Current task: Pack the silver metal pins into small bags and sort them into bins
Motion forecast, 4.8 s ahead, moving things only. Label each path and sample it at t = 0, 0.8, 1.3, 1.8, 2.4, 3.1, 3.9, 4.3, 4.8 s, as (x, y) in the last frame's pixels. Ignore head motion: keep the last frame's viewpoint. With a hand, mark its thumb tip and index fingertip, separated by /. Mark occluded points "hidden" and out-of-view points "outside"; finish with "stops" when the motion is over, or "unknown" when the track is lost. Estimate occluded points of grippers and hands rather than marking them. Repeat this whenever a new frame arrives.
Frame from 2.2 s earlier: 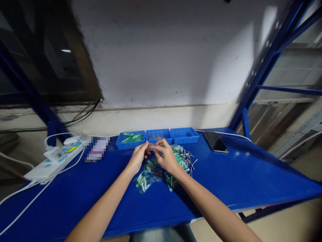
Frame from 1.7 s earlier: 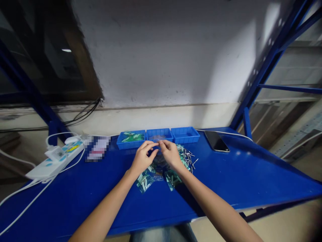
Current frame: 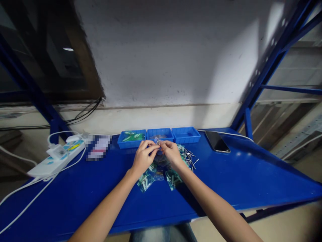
small clear bag of pins: (159, 148) (163, 135) (158, 136) (158, 136) (158, 136) (158, 136) hidden hidden hidden
small clear bag of pins: hidden (160, 157) (157, 153) (159, 148) (156, 143) (174, 121) (159, 137) stops
small clear bag of pins: hidden hidden hidden hidden hidden (158, 158) (159, 145) (156, 143) (160, 147)
left hand: (157, 149)/(160, 147) (158, 135)/(155, 127) (154, 150)/(156, 151) (158, 148)/(161, 148) (152, 142)/(154, 142) (160, 157)/(155, 153) (156, 149)/(160, 146) (154, 143)/(155, 144) (159, 148)/(160, 145)
right hand: (161, 140)/(158, 147) (171, 141)/(165, 135) (164, 143)/(160, 142) (161, 143)/(159, 145) (162, 144)/(157, 144) (179, 128)/(177, 124) (162, 142)/(162, 138) (160, 147)/(153, 145) (161, 141)/(159, 144)

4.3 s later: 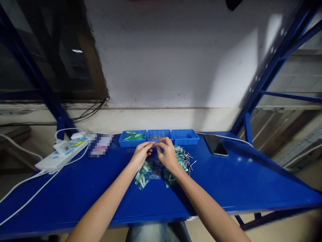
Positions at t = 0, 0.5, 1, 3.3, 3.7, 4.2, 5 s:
left hand: (153, 143)/(154, 143) (158, 148)/(159, 145) (153, 143)/(154, 142) (152, 147)/(153, 144) (151, 145)/(154, 147) (153, 142)/(154, 146) (150, 140)/(156, 146)
right hand: (159, 147)/(152, 145) (160, 141)/(158, 144) (159, 145)/(155, 145) (148, 149)/(147, 149) (156, 146)/(157, 146) (162, 149)/(159, 149) (161, 150)/(154, 147)

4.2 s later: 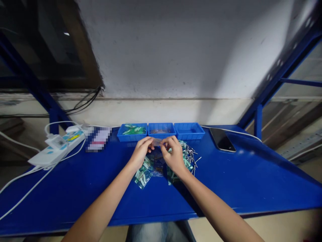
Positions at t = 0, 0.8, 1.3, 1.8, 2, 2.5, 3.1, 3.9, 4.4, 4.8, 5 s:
left hand: (154, 138)/(155, 142) (151, 135)/(158, 142) (161, 144)/(160, 143) (161, 145)/(161, 147) (161, 145)/(159, 147) (159, 142)/(158, 142) (156, 140)/(156, 142) (163, 146)/(162, 147) (159, 147)/(159, 150) stops
right hand: (165, 145)/(161, 146) (163, 146)/(155, 143) (162, 140)/(161, 143) (162, 142)/(160, 143) (160, 142)/(159, 143) (160, 143)/(159, 144) (165, 142)/(160, 138) (165, 141)/(164, 146) stops

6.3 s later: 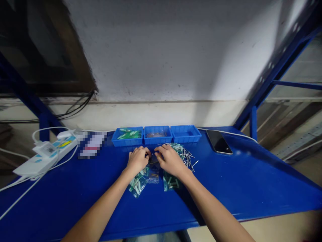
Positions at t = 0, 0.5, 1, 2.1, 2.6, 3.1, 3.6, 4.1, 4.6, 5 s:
small clear bag of pins: (152, 156) (156, 154) (154, 150) (154, 150) (154, 151) (154, 151) (154, 150) (154, 146) (153, 152) (154, 152)
left hand: (147, 156)/(149, 157) (151, 149)/(153, 150) (145, 125)/(144, 127) (152, 116)/(149, 124) stops
right hand: (157, 153)/(154, 152) (159, 152)/(157, 153) (161, 149)/(160, 152) (161, 150)/(159, 152) (160, 151)/(158, 153) (160, 151)/(159, 153) (161, 150)/(159, 152) (159, 144)/(160, 148) (156, 152)/(155, 145) (161, 156)/(155, 147)

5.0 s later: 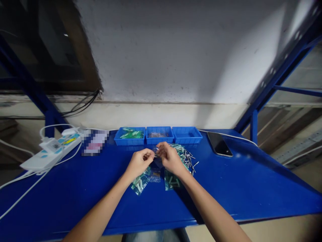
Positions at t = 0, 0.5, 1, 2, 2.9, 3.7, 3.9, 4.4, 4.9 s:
left hand: (153, 156)/(154, 157) (152, 151)/(153, 148) (155, 152)/(154, 153) (155, 154)/(154, 152) (150, 152)/(153, 154) (153, 152)/(153, 151) (153, 154)/(154, 151) (150, 152)/(153, 152) (148, 146)/(153, 150)
right hand: (163, 156)/(157, 147) (158, 147)/(158, 144) (157, 149)/(157, 150) (155, 153)/(156, 155) (158, 150)/(156, 149) (155, 153)/(154, 151) (157, 154)/(155, 157) (157, 147)/(156, 155) (159, 150)/(155, 147)

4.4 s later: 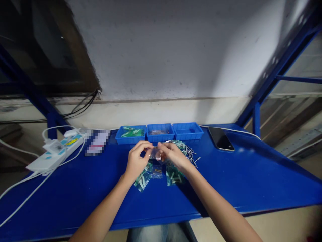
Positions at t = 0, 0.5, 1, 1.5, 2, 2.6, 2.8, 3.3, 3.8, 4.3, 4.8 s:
small clear bag of pins: (155, 153) (154, 145) (163, 132) (159, 132) stops
small clear bag of pins: hidden hidden (161, 158) (159, 155) (158, 150) (157, 149) (158, 145) (155, 143) (158, 143) stops
left hand: (151, 149)/(154, 149) (148, 143)/(154, 148) (157, 135)/(157, 128) (157, 157)/(158, 151) (159, 150)/(159, 148) (157, 151)/(159, 149) (152, 148)/(156, 146) (155, 143)/(154, 145) stops
right hand: (158, 144)/(157, 152) (159, 146)/(155, 145) (174, 136)/(171, 134) (166, 141)/(163, 142) (160, 146)/(159, 149) (159, 145)/(158, 148) (163, 142)/(162, 144) (165, 147)/(159, 145) (161, 142)/(161, 145) stops

